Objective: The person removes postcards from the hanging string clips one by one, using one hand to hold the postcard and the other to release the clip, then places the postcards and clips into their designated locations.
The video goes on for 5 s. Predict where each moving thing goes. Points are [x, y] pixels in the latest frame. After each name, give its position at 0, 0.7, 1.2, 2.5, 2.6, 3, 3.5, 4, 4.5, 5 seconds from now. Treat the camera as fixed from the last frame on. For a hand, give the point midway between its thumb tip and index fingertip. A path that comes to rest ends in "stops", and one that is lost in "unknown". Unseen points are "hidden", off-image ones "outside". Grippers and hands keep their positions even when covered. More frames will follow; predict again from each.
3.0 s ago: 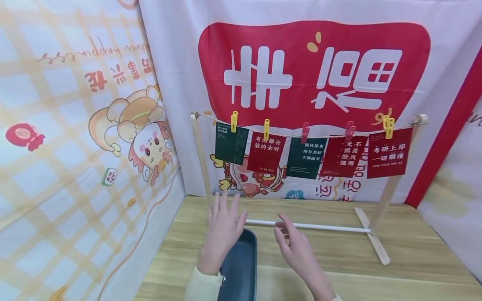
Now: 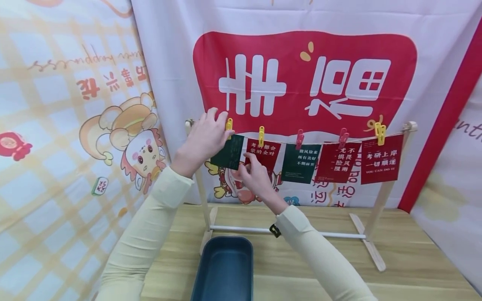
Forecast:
dark green postcard: [228, 152] [227, 152] [225, 155] [224, 155] [224, 154] [223, 155] [222, 158] [226, 175] [229, 195] [237, 208]
yellow clothespin: [229, 128] [229, 129] [229, 131] [230, 129] [230, 128] [229, 121] [228, 117] [224, 103] [216, 111] [210, 126]
left hand: [227, 126] [226, 127] [228, 126] [231, 122] [230, 119] [227, 110] [226, 108] [226, 106] [218, 113] [210, 129]
right hand: [236, 159] [231, 159] [230, 163] [229, 163] [228, 163] [228, 164] [228, 168] [233, 185] [237, 204] [245, 215]

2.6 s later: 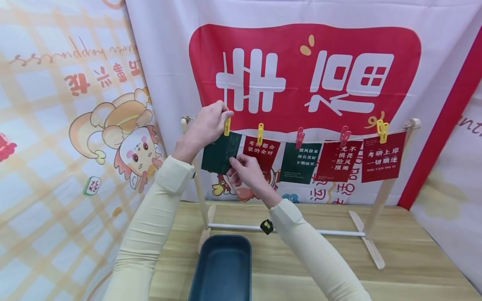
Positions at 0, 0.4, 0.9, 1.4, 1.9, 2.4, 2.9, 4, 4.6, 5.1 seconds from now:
dark green postcard: [221, 153] [220, 154] [219, 157] [223, 174] [227, 195] [234, 208] [252, 218] [298, 238] [327, 247] [345, 261]
yellow clothespin: [227, 125] [226, 118] [225, 114] [221, 100] [213, 109] [206, 124] [211, 150] [219, 189] [226, 219] [233, 239]
left hand: [228, 117] [224, 107] [223, 104] [223, 103] [214, 110] [206, 127] [205, 153] [212, 194] [222, 222] [231, 241]
right hand: [226, 162] [226, 162] [226, 166] [231, 184] [235, 204] [243, 215] [260, 224] [308, 243] [334, 253] [354, 265]

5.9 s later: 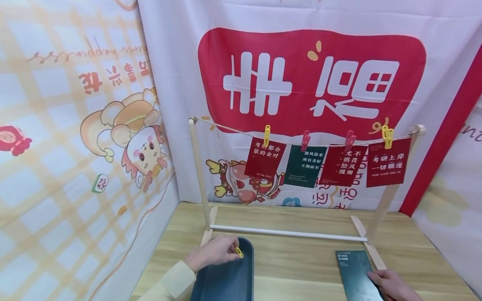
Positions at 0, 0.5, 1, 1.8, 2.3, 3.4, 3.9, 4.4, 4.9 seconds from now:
dark green postcard: [359, 276] [361, 278] [360, 277] [360, 276] [360, 287] stops
yellow clothespin: [239, 253] [239, 258] [237, 261] stops
left hand: [236, 253] [235, 259] [227, 261] [226, 262] [227, 241] [239, 204] [242, 187] [249, 178] [254, 167]
right hand: [364, 278] [364, 280] [368, 282] [366, 277] [361, 260] [323, 226] [304, 214] [297, 195] [291, 185]

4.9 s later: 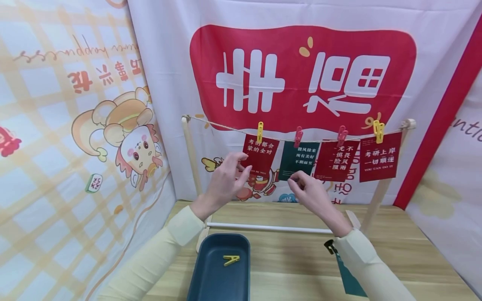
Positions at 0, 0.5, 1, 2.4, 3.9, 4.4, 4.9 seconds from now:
left hand: [247, 164] [251, 148] [252, 132] [265, 131] [267, 131] [268, 127] [270, 120]
right hand: [285, 182] [276, 177] [269, 169] [259, 171] [258, 173] stops

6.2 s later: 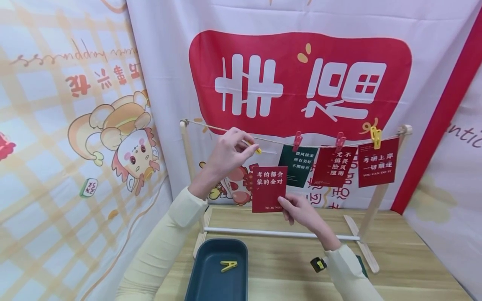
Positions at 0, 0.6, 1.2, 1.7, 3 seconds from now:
red postcard: [269, 189] [275, 204] [283, 213] [295, 216] [323, 239]
yellow clothespin: [256, 149] [246, 168] [233, 188] [232, 200] [234, 251]
left hand: [253, 148] [238, 163] [227, 184] [225, 197] [231, 249]
right hand: [273, 203] [280, 215] [288, 222] [300, 225] [330, 250]

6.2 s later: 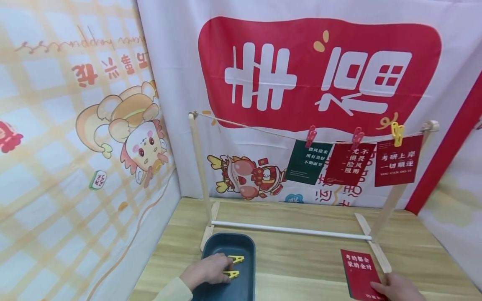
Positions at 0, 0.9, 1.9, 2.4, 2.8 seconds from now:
left hand: [228, 275] [237, 239] [257, 203] [270, 188] [273, 172]

